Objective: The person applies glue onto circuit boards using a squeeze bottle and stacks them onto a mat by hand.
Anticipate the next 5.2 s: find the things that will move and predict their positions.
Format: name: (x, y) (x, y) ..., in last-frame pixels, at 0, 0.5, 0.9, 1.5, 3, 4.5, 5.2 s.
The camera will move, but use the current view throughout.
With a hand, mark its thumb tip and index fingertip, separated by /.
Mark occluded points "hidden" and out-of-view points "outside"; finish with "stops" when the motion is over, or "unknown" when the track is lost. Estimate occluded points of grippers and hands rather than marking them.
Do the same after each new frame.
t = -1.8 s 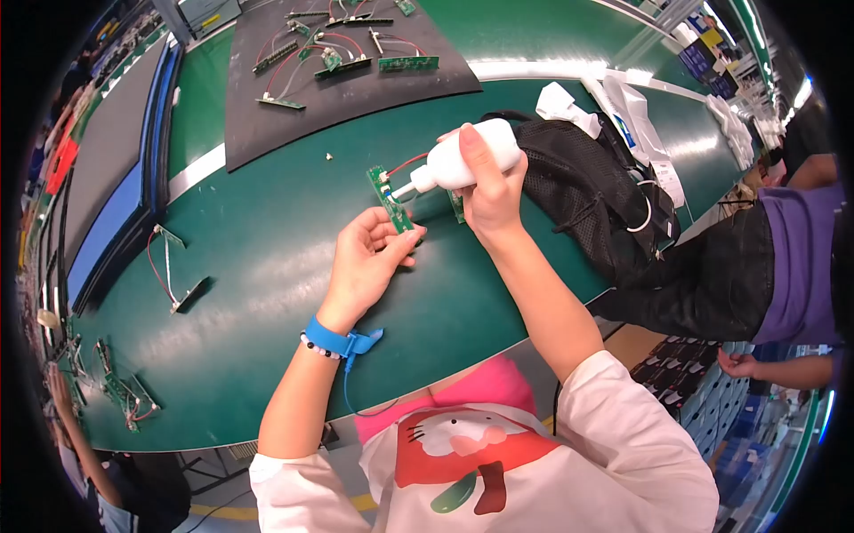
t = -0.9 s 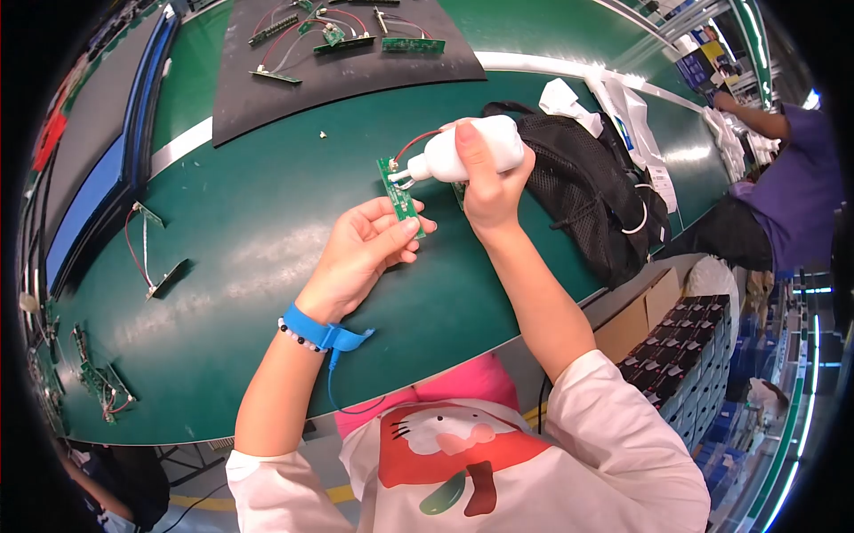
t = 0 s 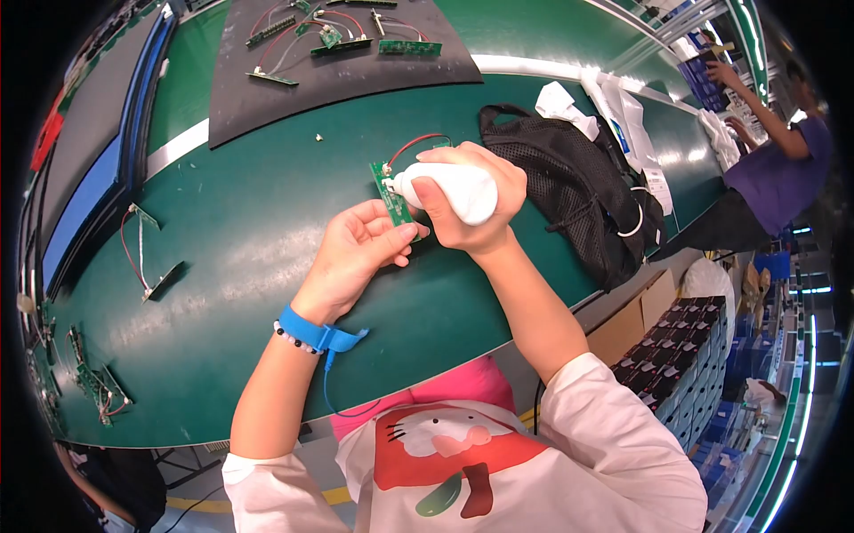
white glue squeeze bottle: (451, 191) (444, 193) (439, 200) (502, 138) (476, 135) (464, 171) (501, 153)
wired pair of green circuit boards: (398, 188) (399, 187) (401, 187) (421, 176) (386, 166) hidden (382, 163)
left hand: (412, 228)/(415, 211) (409, 228)/(414, 213) (407, 228)/(409, 217) (406, 224)/(409, 209) (376, 200)/(363, 194) unknown
right hand: (411, 179)/(434, 161) (408, 184)/(429, 163) (400, 187)/(421, 167) (530, 111)/(504, 111) (501, 99)/(478, 107) (432, 159)/(448, 155) (493, 136)/(500, 127)

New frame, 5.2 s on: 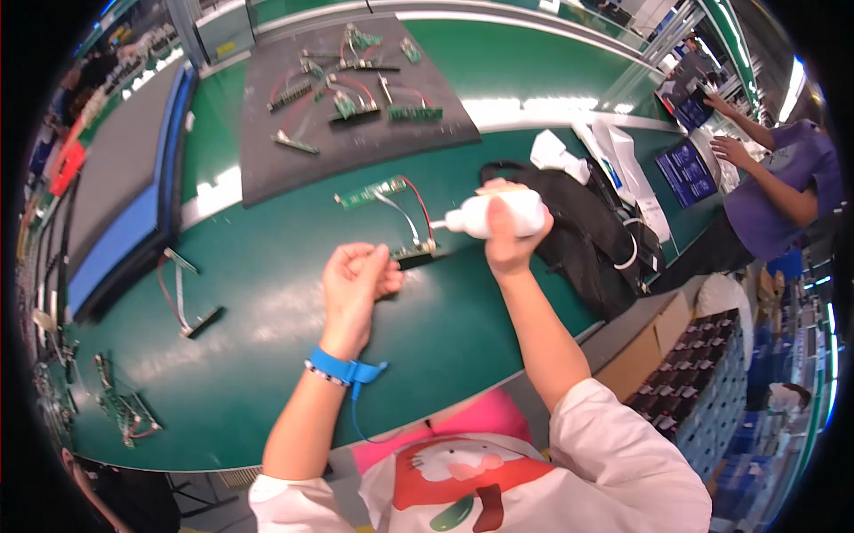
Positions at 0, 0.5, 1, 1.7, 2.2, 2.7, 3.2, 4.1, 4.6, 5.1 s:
white glue squeeze bottle: (495, 215) (507, 191) (501, 188) (483, 200) (488, 195) (479, 203) (484, 198) stops
wired pair of green circuit boards: (398, 221) (335, 142) (292, 58) (279, 59) stops
wired pair of green circuit boards: hidden hidden hidden hidden hidden hidden hidden (222, 362) (222, 362) (199, 386)
wired pair of green circuit boards: hidden hidden hidden hidden hidden hidden (102, 370) (206, 265) stops
left hand: (382, 249)/(377, 250) (314, 138)/(303, 140) (276, 34)/(255, 59) unknown
right hand: (488, 201)/(493, 193) (530, 165)/(508, 175) (516, 162)/(496, 176) (494, 172)/(478, 179) (502, 171)/(485, 177) (490, 176)/(476, 186) (495, 170)/(482, 174) (501, 178)/(479, 187) stops

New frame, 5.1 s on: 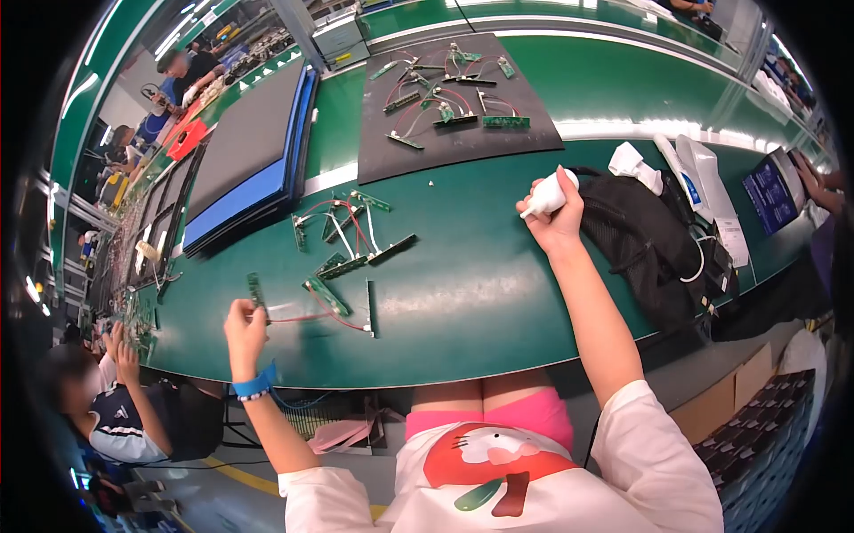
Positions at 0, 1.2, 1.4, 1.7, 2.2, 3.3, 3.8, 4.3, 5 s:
white glue squeeze bottle: (550, 193) (522, 213) (523, 216) (520, 216) (517, 222) (512, 229) (569, 188) (565, 185) (594, 178)
wired pair of green circuit boards: (290, 298) (490, 239) (496, 243) (495, 238) (493, 239) (487, 233) (538, 245) (520, 252) (544, 240)
left hand: (258, 309)/(254, 307) (466, 253)/(476, 225) (463, 249)/(474, 229) (463, 244)/(467, 229) (464, 243)/(469, 228) (470, 242)/(473, 229) (470, 249)/(478, 232) (466, 241)/(464, 227) (531, 304)/(522, 252)
right hand: (561, 171)/(545, 182) (511, 204)/(515, 203) (509, 208)/(514, 208) (503, 209)/(510, 210) (496, 215)/(507, 212) (489, 224)/(502, 216) (585, 168)/(565, 172) (597, 170)/(560, 171) (630, 174)/(595, 173)

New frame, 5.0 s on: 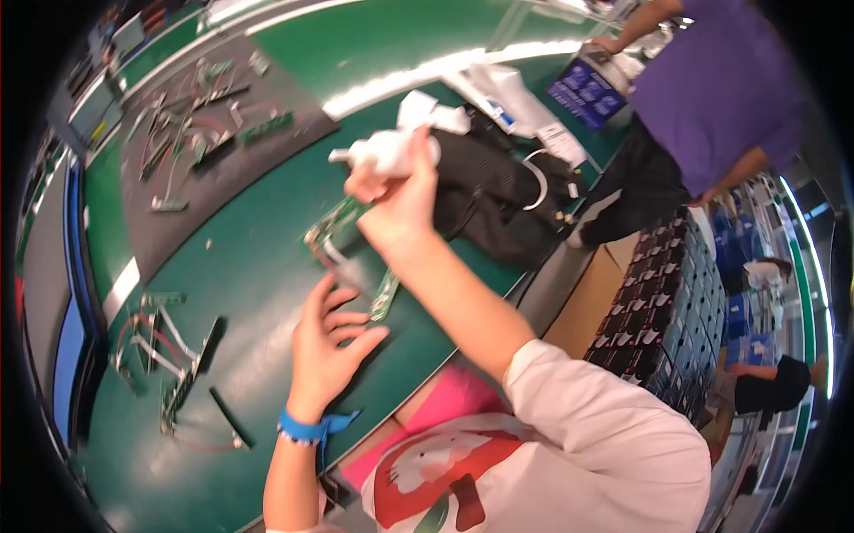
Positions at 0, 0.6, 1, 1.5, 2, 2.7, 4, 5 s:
white glue squeeze bottle: (386, 153) (393, 147) (349, 212) (308, 272) (304, 279) (308, 275) (362, 182) (359, 183)
wired pair of green circuit boards: (354, 256) (353, 246) (302, 262) (332, 301) (336, 301) (337, 303) (230, 73) (230, 73)
wired pair of green circuit boards: (135, 349) (135, 349) (135, 349) (135, 349) (135, 349) (135, 349) (135, 349) (105, 333)
left hand: (379, 333)/(336, 279) (341, 319)/(330, 305) (252, 297)/(263, 284) (257, 303)/(260, 277) (259, 303)/(266, 279) (260, 303)/(266, 280) (86, 276)/(85, 265) (71, 374)/(66, 373)
right hand: (432, 129)/(386, 147) (434, 126)/(385, 134) (373, 179)/(331, 194) (286, 278)/(288, 269) (281, 286)/(283, 279) (287, 276)/(290, 266) (377, 141)/(353, 175) (374, 144)/(350, 178)

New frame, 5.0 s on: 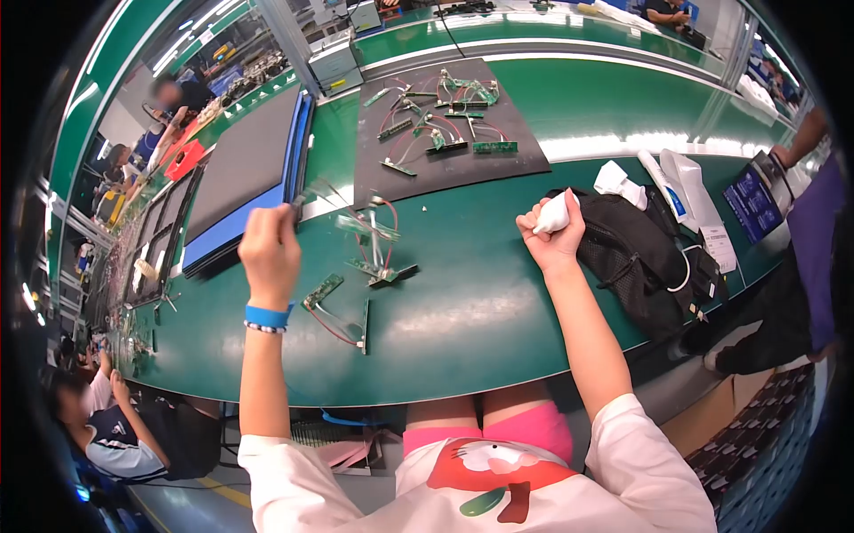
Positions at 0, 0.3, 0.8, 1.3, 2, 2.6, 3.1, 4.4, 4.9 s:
white glue squeeze bottle: (554, 213) (555, 214) (555, 213) (554, 213) (559, 211) (526, 225) (521, 228) (548, 210) (558, 208)
wired pair of green circuit boards: (334, 211) (322, 213) (335, 226) (331, 199) (461, 231) (463, 240) (464, 241) (499, 253) (503, 259)
left hand: (283, 215)/(280, 212) (294, 217)/(289, 218) (306, 217)/(304, 220) (300, 199)/(297, 201) (463, 250)/(468, 243) (471, 254)/(479, 250) (469, 253)/(478, 250) (502, 274)/(510, 270) (454, 235)/(465, 230)
right hand: (572, 190)/(549, 207) (573, 189)/(550, 206) (573, 188)/(551, 203) (573, 189)/(552, 206) (581, 186)/(553, 197) (513, 214)/(520, 214) (507, 218)/(516, 216) (573, 190)/(541, 199) (581, 188)/(548, 198)

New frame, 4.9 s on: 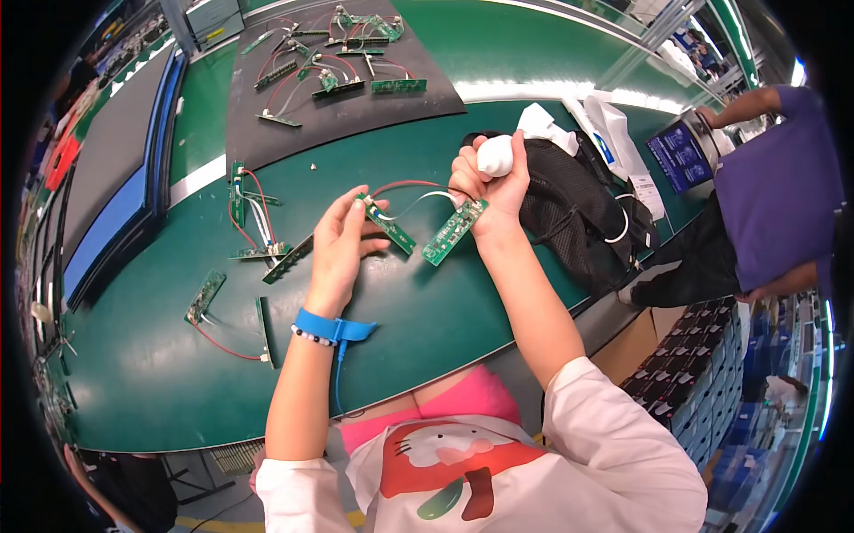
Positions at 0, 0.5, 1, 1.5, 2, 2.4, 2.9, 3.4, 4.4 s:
white glue squeeze bottle: (495, 156) (456, 181) (440, 191) (439, 195) (473, 177) (514, 151) (503, 153) (489, 154) (493, 155)
wired pair of green circuit boards: (419, 220) (413, 229) (411, 231) (411, 232) (412, 229) (291, 74) (283, 74) stops
wired pair of green circuit boards: (251, 216) (251, 216) (251, 216) (251, 216) (251, 216) (251, 216) (251, 216) (252, 216) (377, 234)
left hand: (359, 199)/(371, 190) (368, 206)/(380, 202) (371, 207)/(385, 204) (370, 207)/(383, 204) (362, 207)/(379, 201) (233, 66)/(251, 63) (205, 166)/(193, 160) (241, 213)/(224, 196) (405, 194)/(409, 199)
right hand: (525, 132)/(483, 144) (454, 164)/(445, 165) (420, 184)/(421, 180) (417, 186)/(421, 180) (463, 164)/(464, 161) (546, 135)/(511, 138) (532, 131)/(492, 137) (520, 134)/(489, 137) (523, 135)/(488, 140)

